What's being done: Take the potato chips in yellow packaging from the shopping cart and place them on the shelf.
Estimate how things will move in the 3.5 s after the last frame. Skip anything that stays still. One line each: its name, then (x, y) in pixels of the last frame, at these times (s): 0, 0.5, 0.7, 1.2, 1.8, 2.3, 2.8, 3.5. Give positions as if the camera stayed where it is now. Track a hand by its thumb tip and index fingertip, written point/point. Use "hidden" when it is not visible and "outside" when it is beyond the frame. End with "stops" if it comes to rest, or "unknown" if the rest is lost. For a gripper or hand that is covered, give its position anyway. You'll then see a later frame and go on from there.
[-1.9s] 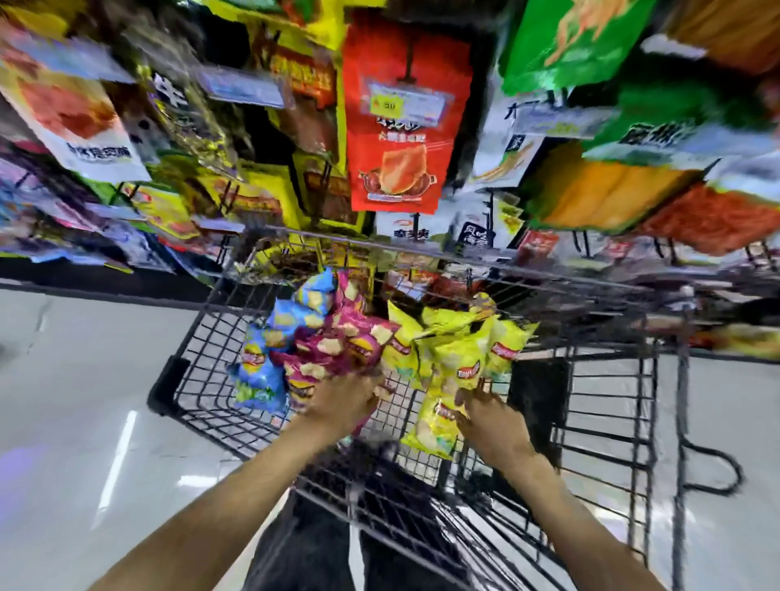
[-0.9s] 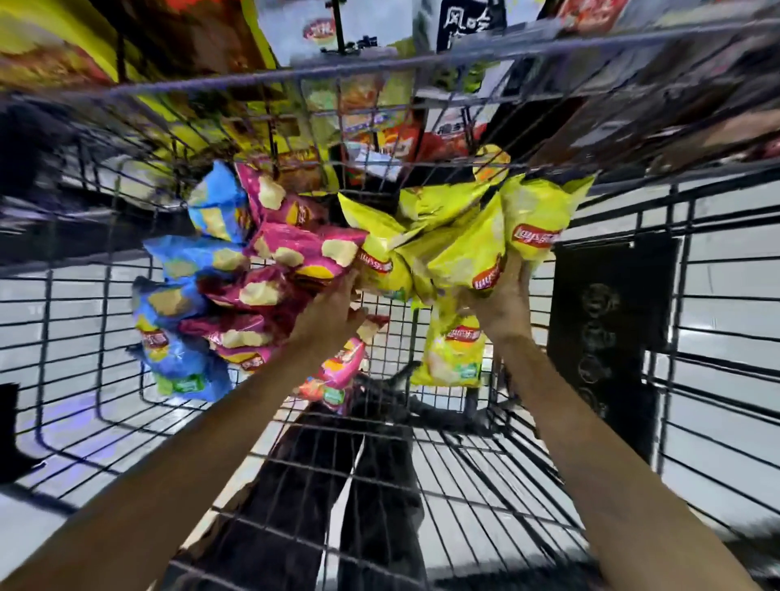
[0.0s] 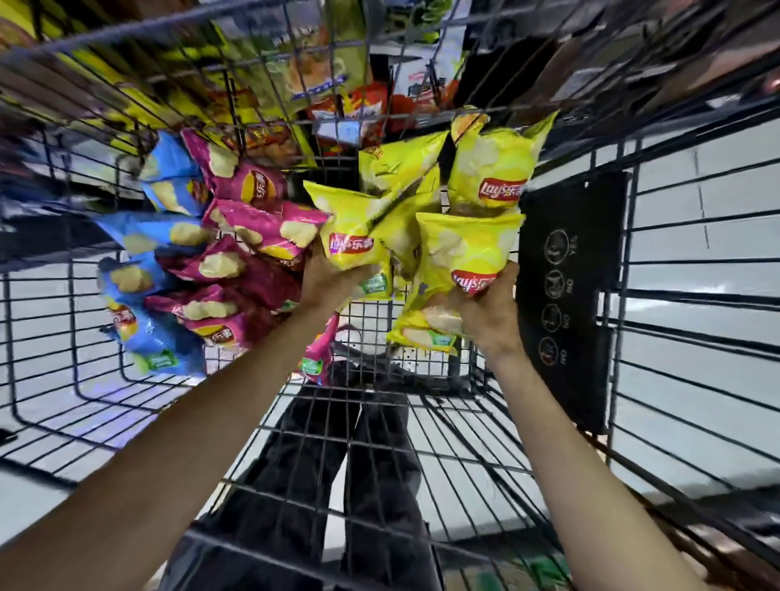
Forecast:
yellow Lay's chip bag: (353, 239) (344, 287) (336, 269) (299, 305) hidden hidden hidden hidden
yellow Lay's chip bag: (463, 266) (481, 314) (491, 364) hidden hidden hidden hidden hidden
left hand: (376, 278)/(355, 249) (368, 318)/(336, 278) (349, 314)/(330, 271) (333, 508)/(276, 161) unknown
right hand: (446, 297)/(485, 272) (441, 335)/(495, 297) (444, 373)/(514, 324) outside unknown

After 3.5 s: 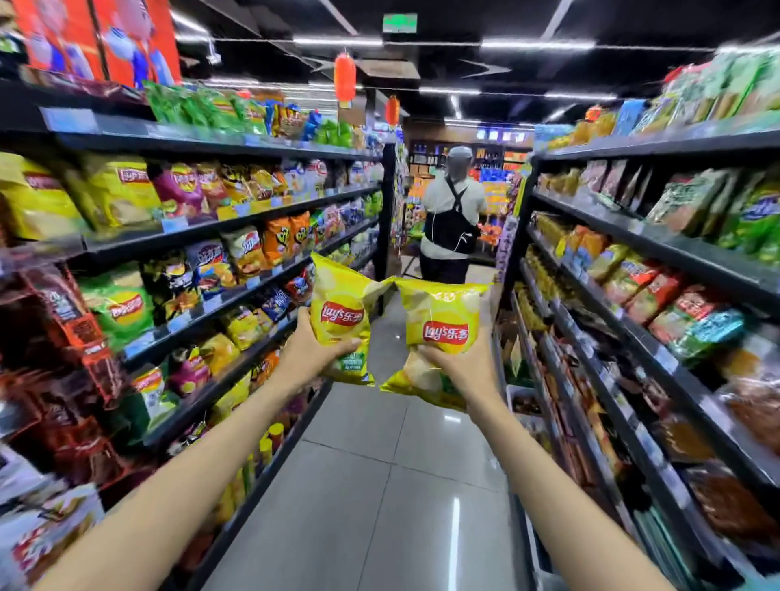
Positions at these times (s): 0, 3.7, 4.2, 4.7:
yellow Lay's chip bag: (342, 319) (145, 100) (132, 103) (132, 105)
yellow Lay's chip bag: (439, 339) hidden (156, 113) (154, 112)
left hand: (361, 341)/(324, 314) (133, 106)/(86, 97) (115, 106)/(71, 97) (114, 111)/(74, 99)

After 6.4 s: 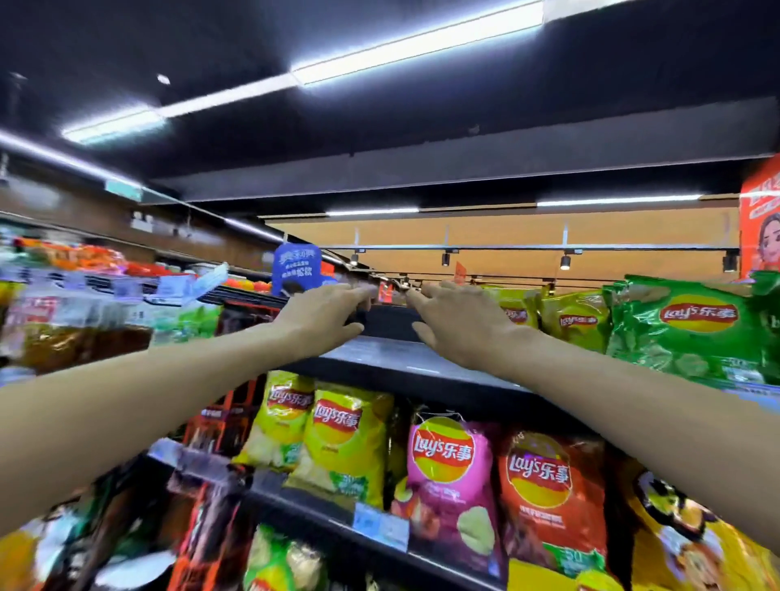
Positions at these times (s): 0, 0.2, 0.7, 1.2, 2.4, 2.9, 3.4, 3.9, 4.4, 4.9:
left hand: (364, 322)/(369, 302) (273, 368)/(277, 348) outside unknown
right hand: (409, 317)/(401, 285) (321, 354)/(324, 320) outside unknown

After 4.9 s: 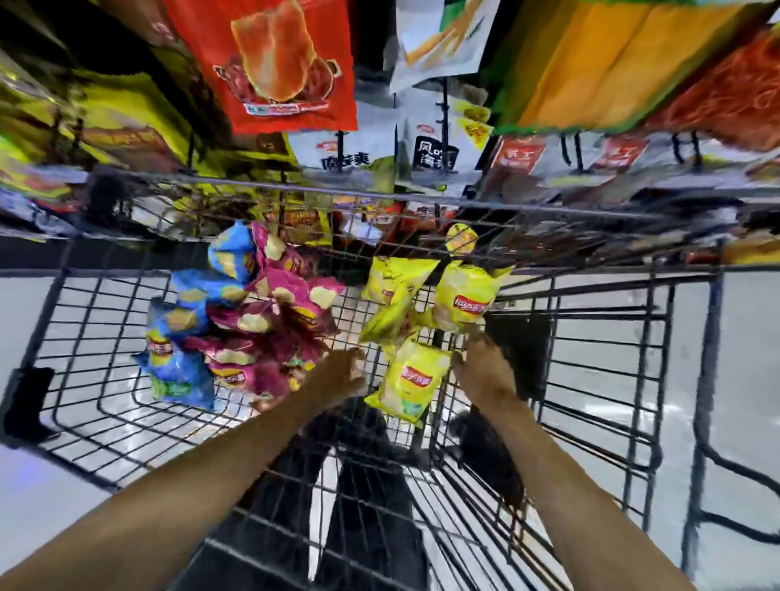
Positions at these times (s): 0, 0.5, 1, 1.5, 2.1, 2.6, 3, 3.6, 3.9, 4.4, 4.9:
yellow Lay's chip bag: (392, 320) (389, 319) (373, 310) (371, 311) (359, 320) (312, 338) hidden hidden hidden hidden hidden
yellow Lay's chip bag: (467, 296) (465, 295) (462, 295) (450, 296) (448, 320) (486, 421) hidden hidden hidden hidden hidden

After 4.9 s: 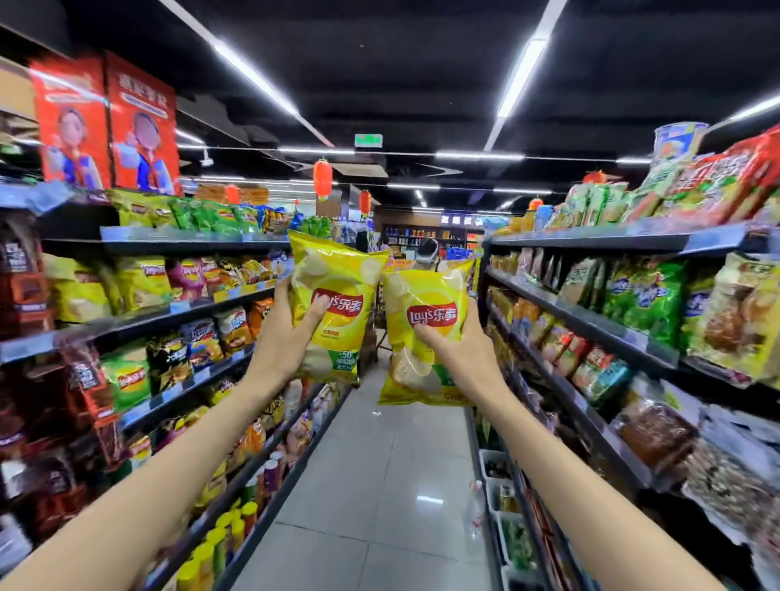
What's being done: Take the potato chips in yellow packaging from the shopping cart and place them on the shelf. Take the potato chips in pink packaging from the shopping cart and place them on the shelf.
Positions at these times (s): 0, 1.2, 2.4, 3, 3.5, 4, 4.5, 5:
yellow Lay's chip bag: (334, 307) (261, 249) (177, 202) (153, 215) (159, 217) (171, 217) (205, 216) (205, 216)
yellow Lay's chip bag: (425, 331) (296, 267) (205, 206) (184, 217) (188, 220) (198, 221) (215, 217) hidden
left hand: (325, 296)/(291, 268) (265, 243)/(239, 229) (168, 193)/(144, 188) (141, 209)/(127, 211) (153, 212)/(140, 214) (154, 218)/(138, 220) (171, 208)/(163, 203) (205, 257)/(194, 246)
right hand: (418, 326)/(446, 301) (298, 262)/(303, 252) (199, 201)/(200, 191) (173, 213)/(187, 189) (180, 223)/(175, 202) (179, 217)/(173, 199) (190, 211)/(183, 205) (216, 256)/(204, 240)

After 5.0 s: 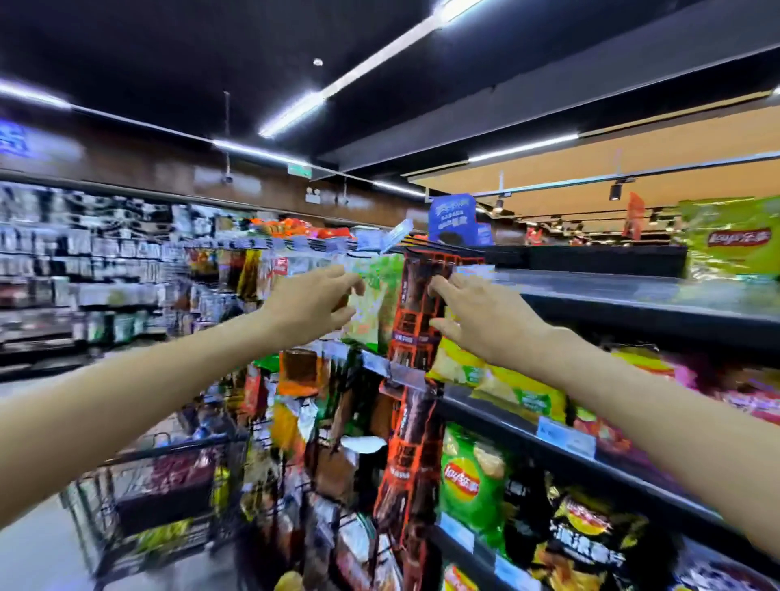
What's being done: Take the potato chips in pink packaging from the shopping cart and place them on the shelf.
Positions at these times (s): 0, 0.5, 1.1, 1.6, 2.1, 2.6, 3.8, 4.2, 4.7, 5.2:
left hand: (358, 304)/(360, 284) outside outside outside outside outside (145, 416)/(155, 422) (161, 445)/(174, 446) (198, 486)/(211, 484) (198, 499)/(210, 505)
right hand: (426, 316)/(432, 281) (20, 433)/(48, 389) outside outside outside outside/(1, 432) (138, 429)/(145, 428) (144, 463)/(149, 469) (148, 510)/(160, 518) (148, 532)/(160, 549)

